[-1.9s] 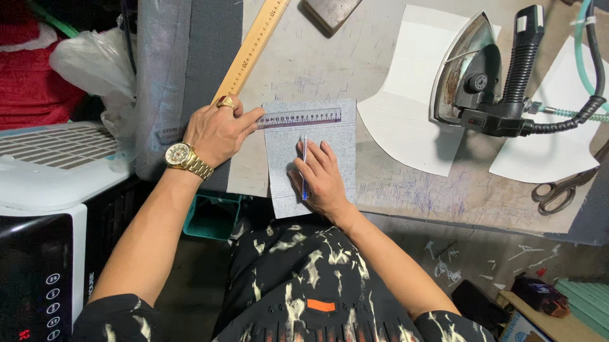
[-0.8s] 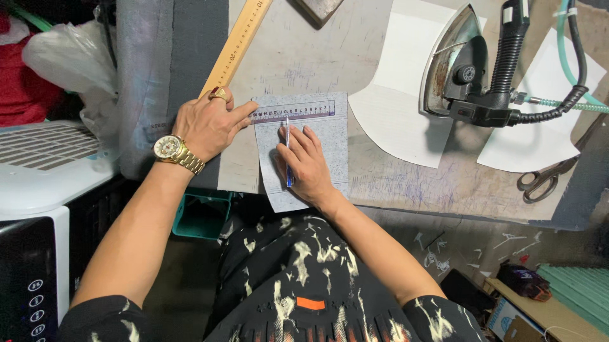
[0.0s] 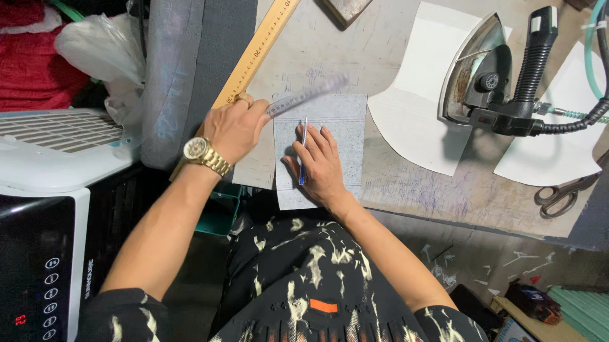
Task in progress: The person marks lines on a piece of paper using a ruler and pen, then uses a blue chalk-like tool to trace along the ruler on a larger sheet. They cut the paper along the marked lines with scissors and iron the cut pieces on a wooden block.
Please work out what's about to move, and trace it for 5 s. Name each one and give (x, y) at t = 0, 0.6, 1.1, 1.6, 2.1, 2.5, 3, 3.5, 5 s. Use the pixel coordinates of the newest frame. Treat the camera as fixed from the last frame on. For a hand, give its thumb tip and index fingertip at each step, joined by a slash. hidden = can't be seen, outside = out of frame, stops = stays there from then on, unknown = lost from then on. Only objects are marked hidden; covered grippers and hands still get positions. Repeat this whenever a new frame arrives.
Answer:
clear plastic ruler: (276, 108) (283, 123) (284, 118) (284, 117) (285, 115) (285, 116) (285, 117) (276, 113) (266, 129)
blue ballpoint pen: (304, 152) (305, 158) (318, 167) (325, 142) (319, 130) (323, 129) (334, 152) (352, 170) (381, 152)
left hand: (268, 118)/(268, 109) (285, 145)/(291, 121) (287, 147)/(291, 112) (287, 147)/(292, 111) (286, 145)/(291, 110) (286, 145)/(291, 111) (286, 144)/(291, 111) (273, 117)/(294, 115) (300, 157)/(300, 131)
right hand: (285, 154)/(292, 145) (299, 156)/(296, 149) (306, 163)/(309, 155) (310, 136)/(311, 132) (306, 126)/(305, 121) (307, 124)/(302, 119) (320, 148)/(315, 146) (342, 162)/(342, 160) (372, 142)/(369, 142)

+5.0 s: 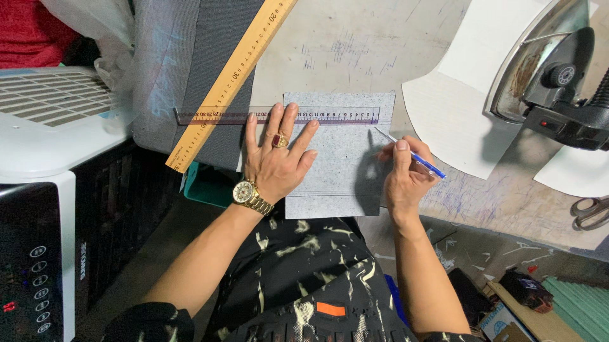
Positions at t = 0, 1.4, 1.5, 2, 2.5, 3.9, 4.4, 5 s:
clear plastic ruler: (278, 116) (315, 123) (338, 122) (370, 124) (369, 123) (337, 137) (294, 145) (290, 145)
blue ballpoint pen: (410, 153) (406, 163) (405, 167) (425, 137) (420, 133) (360, 158) (376, 167) (337, 173)
blue-grey speckled sheet: (336, 155) (336, 155) (336, 155) (336, 155) (336, 155) (342, 153) (346, 109) (346, 109)
left hand: (314, 150)/(317, 120) (317, 125)/(332, 112) (341, 116)/(353, 104) (378, 144)/(373, 104) (375, 144)/(374, 106) (339, 152)/(339, 118) (302, 168)/(299, 129) (299, 169)/(296, 129)
right hand: (400, 140)/(397, 139) (400, 152)/(397, 147) (398, 156)/(394, 151) (409, 128)/(404, 129) (404, 124)/(399, 129) (348, 157)/(349, 138) (359, 155)/(365, 132) (322, 165)/(319, 164)

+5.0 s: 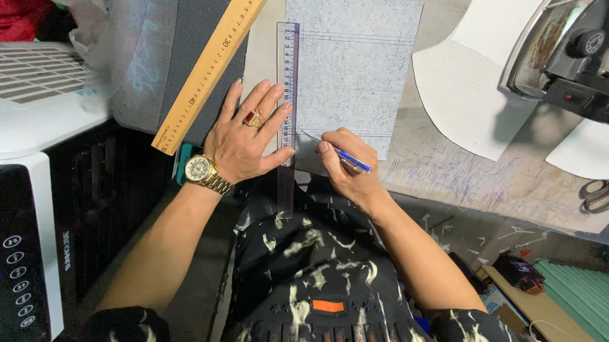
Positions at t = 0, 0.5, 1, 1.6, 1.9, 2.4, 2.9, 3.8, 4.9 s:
clear plastic ruler: (286, 122) (286, 121) (286, 120) (287, 119) (290, 126) (276, 125) (272, 124) (267, 124) (355, 135)
blue ballpoint pen: (338, 152) (332, 158) (327, 149) (329, 161) (365, 166) (390, 173) (412, 165) (410, 157) (416, 153)
left hand: (296, 148)/(293, 103) (295, 148)/(291, 102) (293, 146)/(291, 102) (293, 145)/(289, 101) (281, 136)/(302, 116) (315, 153)/(322, 128) (315, 153)/(320, 124) (316, 148)/(320, 125) (371, 153)/(378, 112)
right hand: (321, 143)/(318, 142) (317, 149)/(315, 152) (311, 139)/(309, 138) (309, 146)/(307, 146) (350, 154)/(343, 156) (377, 159)/(370, 162) (401, 150)/(392, 155) (398, 141)/(389, 147) (403, 140)/(395, 144)

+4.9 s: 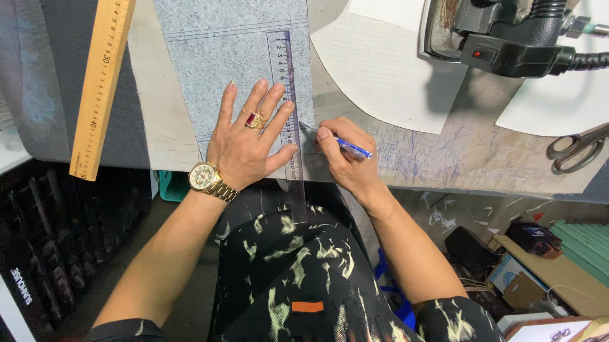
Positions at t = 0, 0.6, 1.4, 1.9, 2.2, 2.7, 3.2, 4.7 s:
clear plastic ruler: (288, 128) (287, 127) (286, 125) (287, 129) (175, 83) (78, 36) stops
blue ballpoint pen: (338, 140) (335, 136) (332, 134) (336, 165) (394, 173) (332, 145) outside hidden
blue-grey speckled sheet: (241, 76) (241, 76) (241, 76) (241, 76) (241, 76) (228, 91) (218, 82) (187, 45)
steam iron: (495, 27) (495, 27) (495, 27) (495, 27) (495, 27) (495, 27) (495, 27) outside
left hand: (299, 146)/(294, 102) (298, 143)/(293, 101) (297, 142)/(293, 100) (296, 141)/(291, 99) (173, 95)/(177, 59) (199, 100)/(172, 56) (211, 92)/(208, 51) outside
right hand: (321, 128)/(316, 134) (318, 125)/(314, 131) (315, 123)/(311, 130) (316, 156)/(315, 166) (370, 155)/(353, 165) (329, 151)/(319, 150) outside outside

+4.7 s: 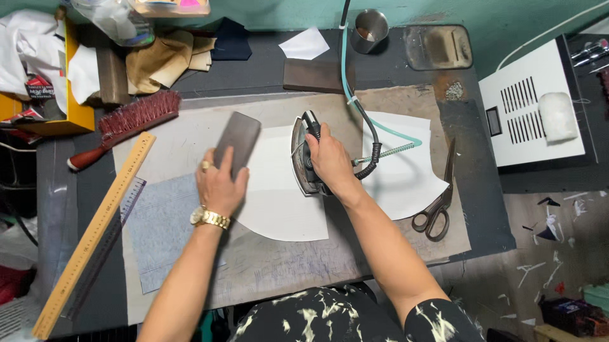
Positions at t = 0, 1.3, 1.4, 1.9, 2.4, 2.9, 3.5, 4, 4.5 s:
blue-grey speckled sheet: (169, 231) (169, 231) (169, 231) (160, 266) (143, 228) stops
steam iron: (314, 157) (442, 51) (442, 50) (437, 53) stops
dark rectangular block: (236, 145) (250, 112) (234, 100) (215, 105) stops
white curved fabric piece: (281, 185) (281, 185) (281, 185) (281, 185) (279, 187) (273, 210) (276, 195) stops
tan cloth: (167, 59) (167, 59) (167, 59) (167, 59) (167, 59) (167, 59) (167, 59) (179, 67) (260, 53)
left hand: (246, 170)/(231, 147) (251, 136)/(246, 114) (237, 126)/(230, 102) (207, 254)/(194, 236) (180, 217)/(171, 195) (244, 238)/(250, 221) (115, 226)/(104, 213) (116, 228)/(109, 216) (120, 227)/(110, 215)
right hand: (307, 136)/(322, 127) (446, 49)/(459, 37) (441, 72)/(453, 52) (302, 172)/(300, 160) (249, 220)/(253, 213) (255, 246)/(251, 235) (233, 140)/(236, 130) (210, 58)/(207, 56) (218, 66)/(222, 72)

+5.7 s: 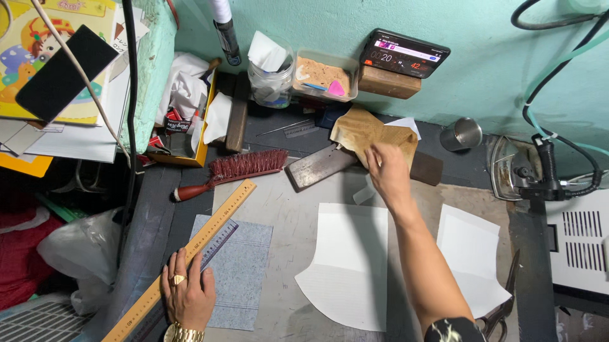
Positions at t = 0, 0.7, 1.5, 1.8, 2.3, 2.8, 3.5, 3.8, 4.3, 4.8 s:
long wooden ruler: (177, 266) (176, 270) (335, 278) (337, 297) (337, 301) (337, 301) (337, 301) (307, 297) outside outside
tan cloth: (373, 138) (354, 154) hidden hidden hidden hidden hidden hidden hidden hidden
blue tailor's chalk: (315, 86) (331, 79) (393, 327) (384, 332) (370, 299) (367, 286) outside outside (386, 298) (382, 288)
left hand: (206, 269)/(199, 254) (175, 277)/(164, 278) (341, 317)/(337, 308) (340, 328)/(333, 323) (341, 333)/(335, 328) (338, 333)/(333, 328) (338, 331)/(334, 327) (308, 329)/(308, 321) outside outside
right hand: (367, 151)/(373, 159) (341, 84)/(348, 95) (389, 329)/(387, 331) (384, 333)/(381, 335) (370, 304)/(376, 294) (367, 289)/(371, 280) outside outside/(378, 337) (389, 302)/(387, 301) (383, 293)/(381, 289)

